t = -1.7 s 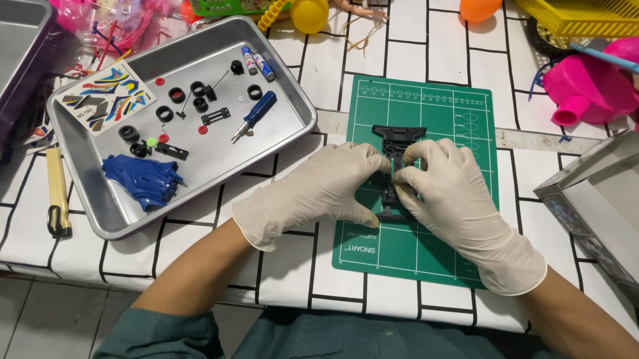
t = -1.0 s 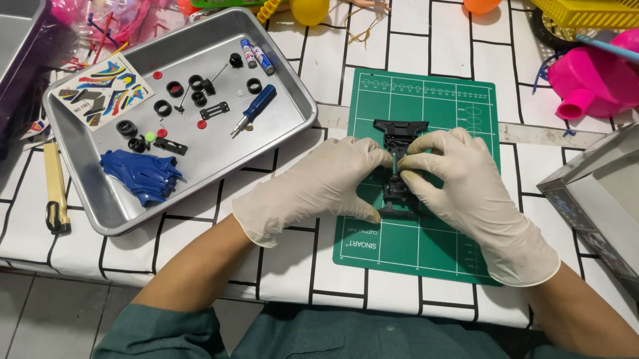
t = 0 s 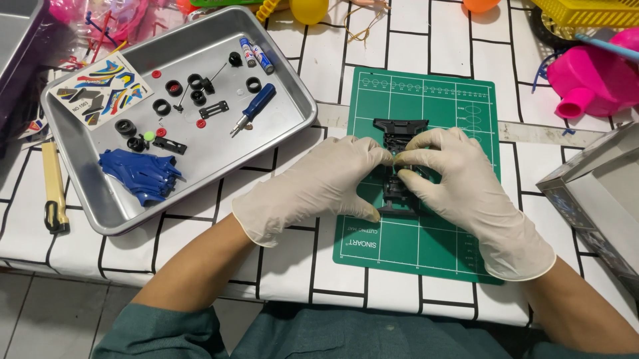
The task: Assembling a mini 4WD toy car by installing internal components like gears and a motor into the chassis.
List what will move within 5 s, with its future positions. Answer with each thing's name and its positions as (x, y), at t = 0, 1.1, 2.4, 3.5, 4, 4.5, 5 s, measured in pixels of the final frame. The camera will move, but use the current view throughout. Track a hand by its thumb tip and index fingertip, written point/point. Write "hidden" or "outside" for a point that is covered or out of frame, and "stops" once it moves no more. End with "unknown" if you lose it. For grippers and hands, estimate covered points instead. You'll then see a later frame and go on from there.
left hand: (373, 223)/(387, 164) (374, 223)/(388, 165) (375, 223)/(387, 164) (374, 223)/(386, 165) (375, 224)/(387, 164) (384, 159)/(385, 134) (271, 83)/(257, 87)
right hand: (405, 173)/(398, 165) (419, 175)/(403, 177) (417, 180)/(401, 175) (418, 179)/(400, 176) (428, 170)/(405, 168) (460, 148)/(443, 129) (505, 116)/(503, 102)

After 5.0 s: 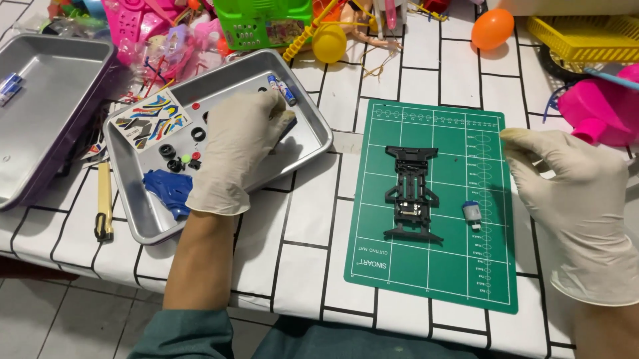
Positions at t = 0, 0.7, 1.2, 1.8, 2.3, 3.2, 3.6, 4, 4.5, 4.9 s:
small silver motor with blue end cap: (472, 213) (474, 212) (474, 205) (458, 195) (447, 217) (445, 222) stops
left hand: (292, 114)/(280, 117) (271, 146)/(278, 121) (361, 146)/(345, 148) (417, 203)/(423, 176) (449, 201)/(449, 207) (422, 210)/(449, 213) (415, 209)/(448, 211) (415, 204)/(442, 206) (419, 205)/(441, 204) (421, 205)/(441, 203)
right hand: (508, 145)/(504, 132) (469, 229)/(461, 187) (466, 223)/(463, 194) (464, 200)/(444, 168) (451, 213)/(419, 173) (448, 215)/(415, 175) stops

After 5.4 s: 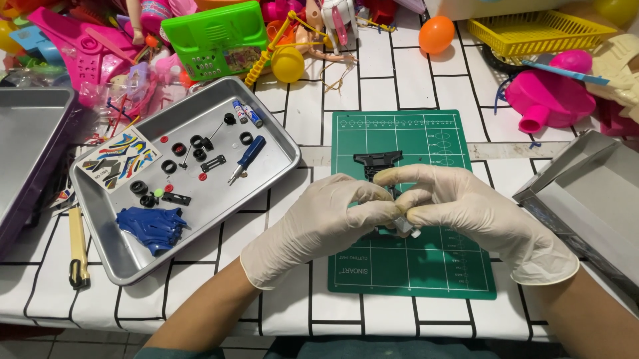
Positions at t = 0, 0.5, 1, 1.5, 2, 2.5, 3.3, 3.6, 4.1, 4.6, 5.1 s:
small silver motor with blue end cap: (403, 224) (403, 218) (404, 224) (403, 223) (404, 224) (404, 221) (400, 211) (396, 193) (380, 204) stops
left hand: (386, 210)/(398, 207) (387, 208)/(406, 195) (381, 204)/(403, 204) (382, 209)/(404, 209) (384, 212)/(403, 216) (381, 204)/(403, 206) (383, 201)/(402, 196) (368, 178)/(375, 171) (360, 205)/(376, 197) (361, 209)/(373, 201) (365, 209)/(374, 200)
right hand: (406, 218)/(375, 180) (406, 213)/(377, 177) (406, 215)/(377, 179) (405, 217)/(375, 178) (406, 216)/(375, 179) (407, 211)/(376, 174) (403, 206)/(379, 183) (402, 203)/(390, 185) (388, 213)/(376, 196) (387, 215)/(378, 203) (386, 215)/(377, 203)

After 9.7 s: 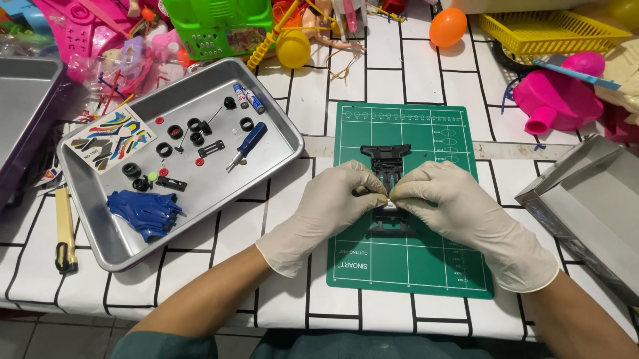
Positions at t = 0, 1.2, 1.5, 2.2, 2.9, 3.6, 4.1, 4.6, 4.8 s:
left hand: (380, 203)/(385, 191) (386, 204)/(372, 155) (389, 206)/(370, 152) (389, 209)/(378, 163) (389, 207)/(378, 158) (390, 207)/(379, 159) (391, 208)/(378, 160) (388, 199)/(376, 153) (365, 171)/(367, 158)
right hand: (398, 202)/(392, 201) (413, 174)/(412, 157) (403, 183)/(401, 161) (404, 174)/(395, 165) (409, 167)/(400, 158) (398, 166)/(395, 161) (396, 162)/(393, 160) (406, 153)/(403, 148) (433, 142)/(429, 128)

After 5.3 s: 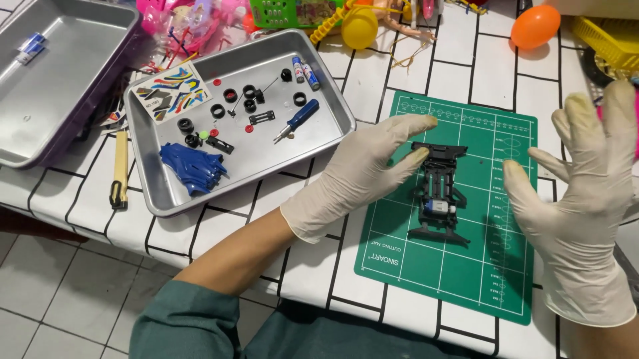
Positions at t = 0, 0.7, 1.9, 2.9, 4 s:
tiny black plastic part: (232, 113) (232, 113) (484, 157) (472, 174) hidden
left hand: (426, 153)/(433, 123) (236, 97)/(244, 95) (487, 159)/(495, 141) (464, 170)/(477, 160) (424, 184)/(432, 162)
right hand: (510, 165)/(576, 101) (504, 174)/(547, 104) (492, 173)/(497, 147) (473, 177)/(477, 163) (451, 164)/(448, 158)

